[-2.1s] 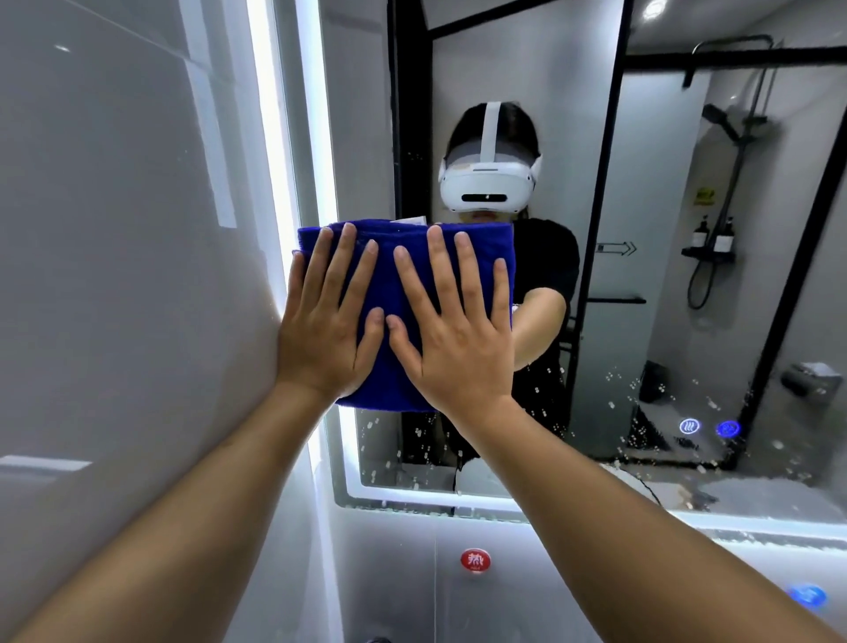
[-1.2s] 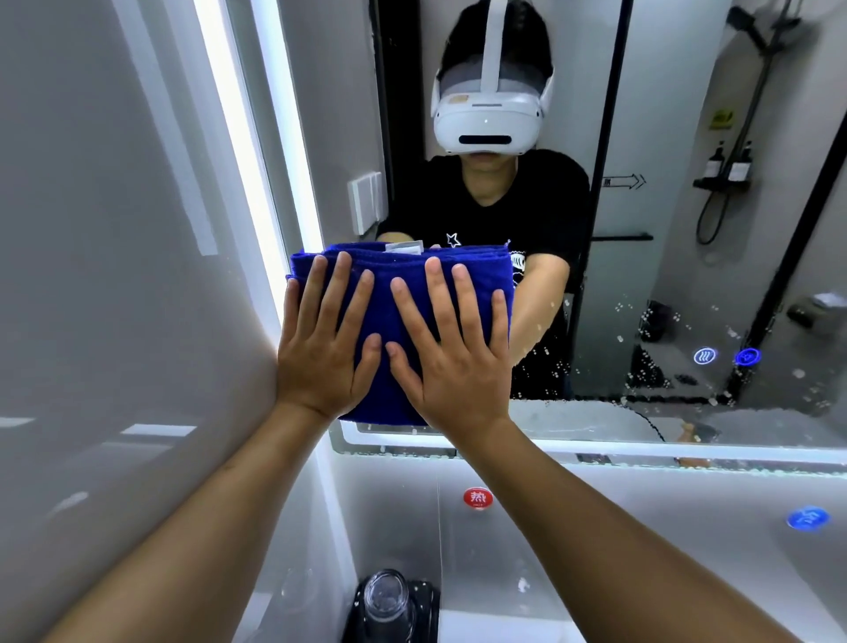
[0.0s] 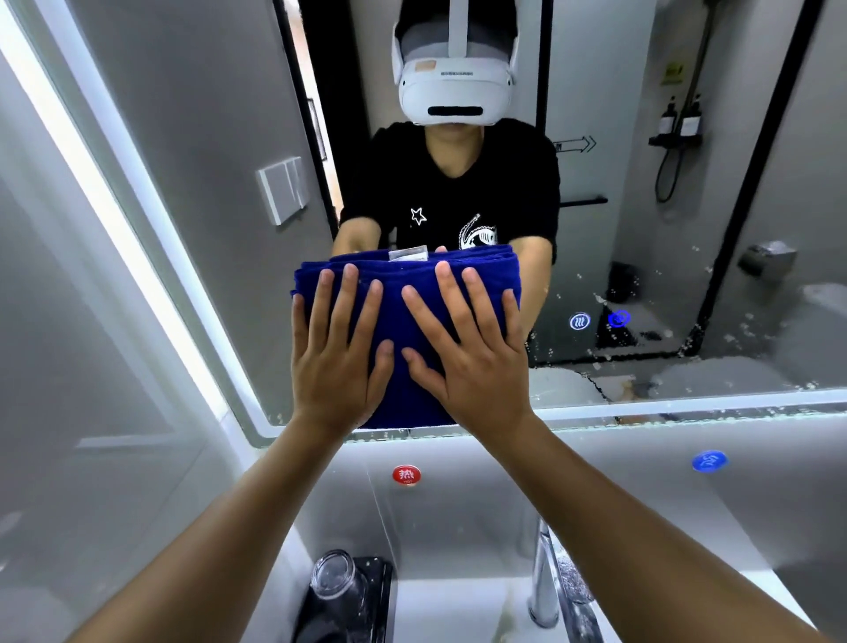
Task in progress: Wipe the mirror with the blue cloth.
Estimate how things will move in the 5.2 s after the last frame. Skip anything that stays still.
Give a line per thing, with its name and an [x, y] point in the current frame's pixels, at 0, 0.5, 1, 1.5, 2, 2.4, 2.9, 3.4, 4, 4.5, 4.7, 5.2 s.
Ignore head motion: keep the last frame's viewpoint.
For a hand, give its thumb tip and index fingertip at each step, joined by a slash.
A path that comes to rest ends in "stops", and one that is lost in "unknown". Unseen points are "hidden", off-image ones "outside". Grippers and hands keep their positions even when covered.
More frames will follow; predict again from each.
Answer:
blue cloth: [408, 339] [535, 326] [686, 317] [814, 306] outside outside outside outside outside outside [846, 364] [770, 373]
left hand: [378, 328]/[368, 273] [507, 315]/[508, 257] [655, 305]/[654, 245] [789, 293]/[791, 233] outside outside outside outside outside [840, 425]/outside [819, 425]/outside [738, 429]/[783, 366]
right hand: [410, 335]/[418, 280] [531, 323]/[553, 264] [673, 313]/[709, 250] [794, 301]/[846, 237] outside outside outside outside outside outside [834, 405]/outside [763, 406]/[810, 342]

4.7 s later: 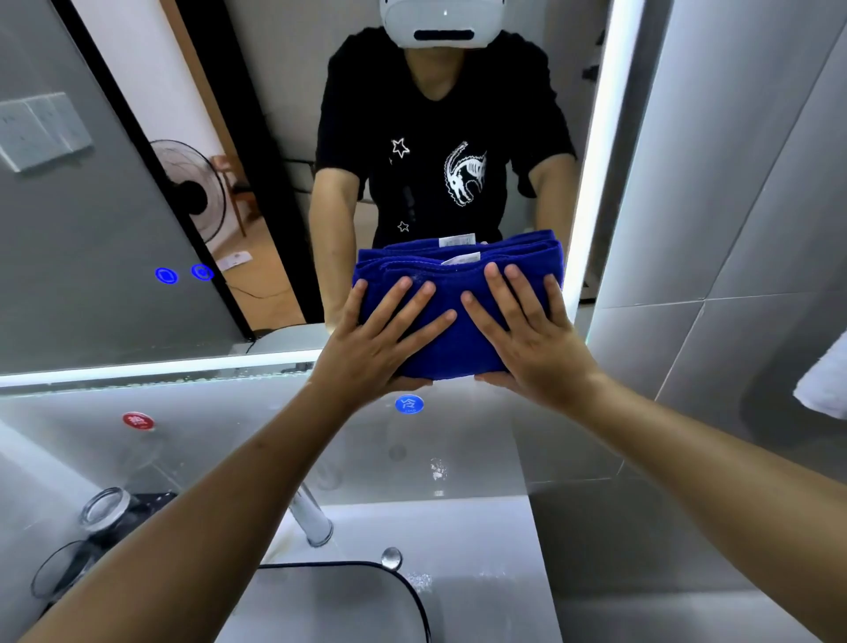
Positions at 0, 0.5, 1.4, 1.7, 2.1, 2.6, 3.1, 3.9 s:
blue cloth: [454, 314] [381, 323] [214, 338] [157, 342] [86, 348] [10, 355] outside outside
left hand: [437, 371]/[450, 308] [371, 375]/[376, 317] [228, 381]/[210, 331] [182, 383]/[158, 335] [116, 388]/[91, 343] [58, 392]/[28, 350] [22, 396]/outside [39, 415]/outside
right hand: [472, 352]/[471, 284] [408, 354]/[392, 294] [268, 367]/[223, 311] [220, 370]/[167, 315] [154, 371]/[105, 322] [79, 372]/[32, 333] [56, 369]/outside [40, 379]/outside

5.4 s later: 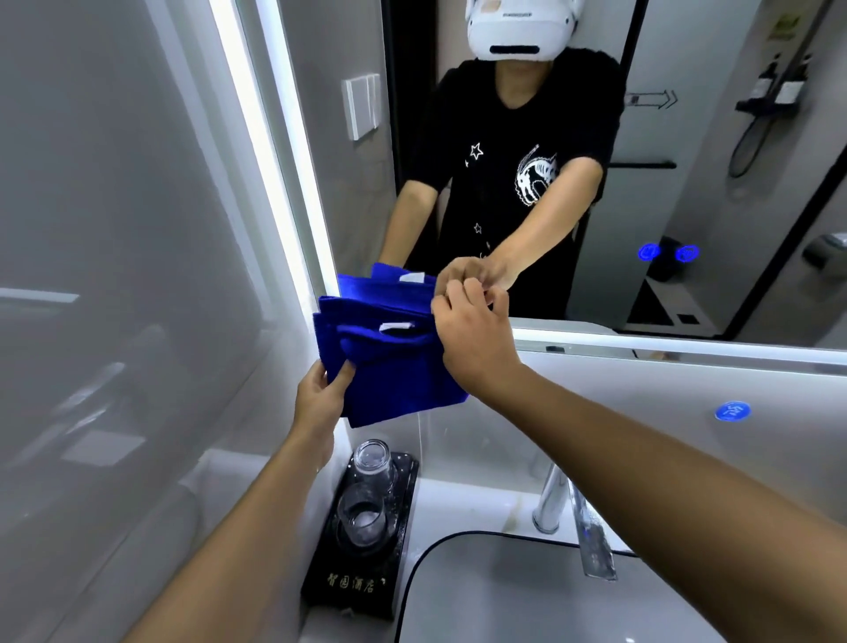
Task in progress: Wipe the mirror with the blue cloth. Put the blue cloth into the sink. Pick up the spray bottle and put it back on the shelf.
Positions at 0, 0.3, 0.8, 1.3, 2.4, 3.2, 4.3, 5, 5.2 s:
blue cloth: [390, 361] [428, 424] outside outside outside outside outside hidden hidden
left hand: [353, 356]/[356, 351] [378, 400]/[381, 395] [441, 594]/[442, 618] outside outside outside outside unknown
right hand: [459, 327]/[446, 304] [486, 395]/[482, 383] [548, 575]/[541, 569] outside outside outside outside unknown

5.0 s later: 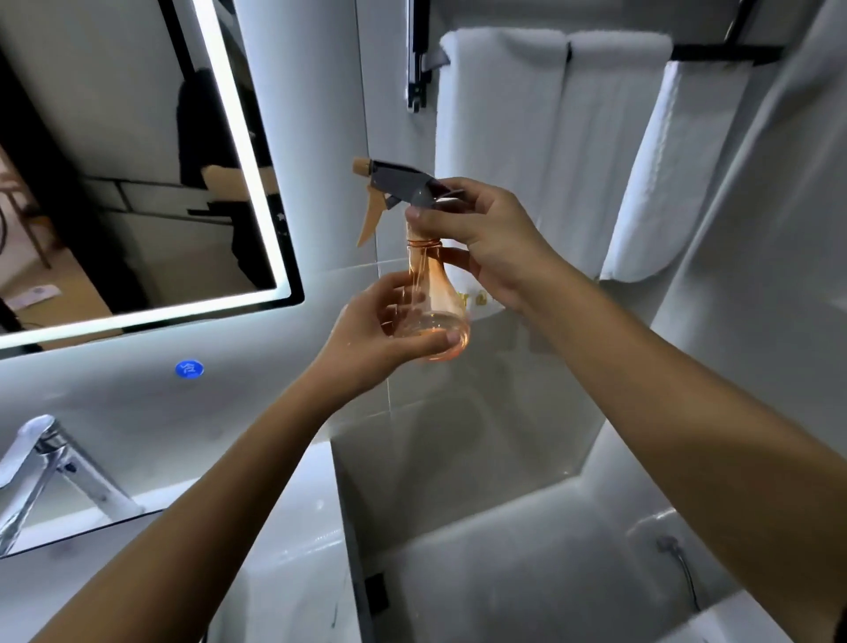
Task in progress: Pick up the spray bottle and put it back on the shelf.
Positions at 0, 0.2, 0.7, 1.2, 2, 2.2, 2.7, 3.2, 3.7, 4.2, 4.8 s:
orange spray bottle: [426, 265] [446, 204] outside outside outside outside outside outside outside outside outside
left hand: [456, 333]/[428, 273] [471, 282]/[439, 221] [490, 112]/[455, 55] outside outside outside outside outside outside outside outside
right hand: [412, 218]/[413, 198] [421, 150]/[418, 143] outside outside outside outside outside outside outside outside outside

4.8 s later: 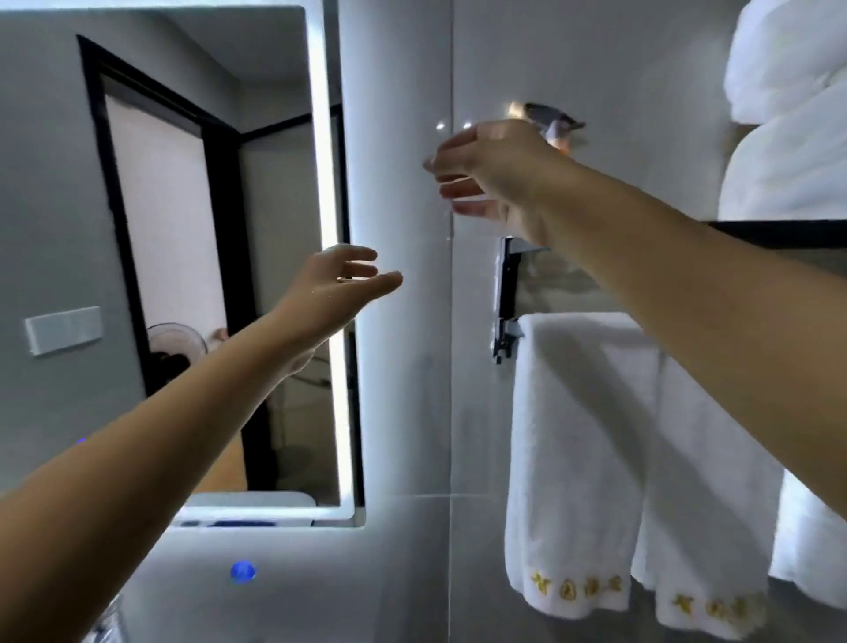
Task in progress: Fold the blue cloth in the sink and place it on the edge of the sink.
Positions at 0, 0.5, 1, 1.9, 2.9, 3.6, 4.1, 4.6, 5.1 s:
left hand: [403, 272]/[384, 250] [64, 516]/[66, 495] outside outside outside outside outside outside outside
right hand: [421, 165]/[434, 160] [152, 467]/[168, 451] outside outside outside outside outside outside outside

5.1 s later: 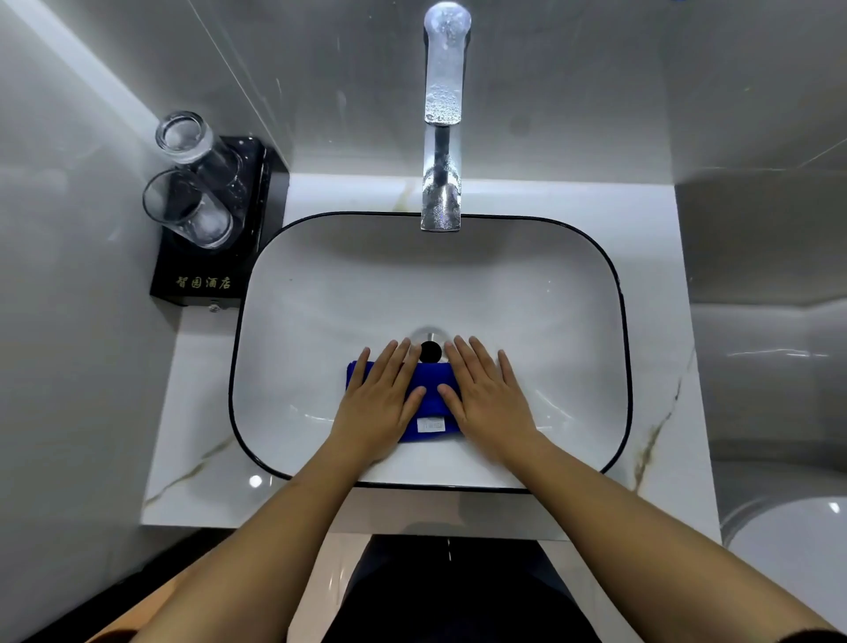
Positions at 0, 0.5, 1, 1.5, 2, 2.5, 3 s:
blue cloth: [427, 399] [430, 406] [435, 395] [560, 283] [641, 194] [618, 202] [601, 208]
left hand: [421, 385]/[411, 346] [401, 393]/[389, 347] [400, 392]/[392, 367] [508, 280]/[494, 263] [603, 175]/[578, 162] [576, 198]/[556, 191] [567, 196]/[543, 192]
right hand: [442, 383]/[449, 341] [451, 398]/[454, 359] [484, 396]/[486, 378] [633, 264]/[629, 243] [701, 187]/[693, 177] [660, 193]/[670, 180] [642, 201]/[651, 199]

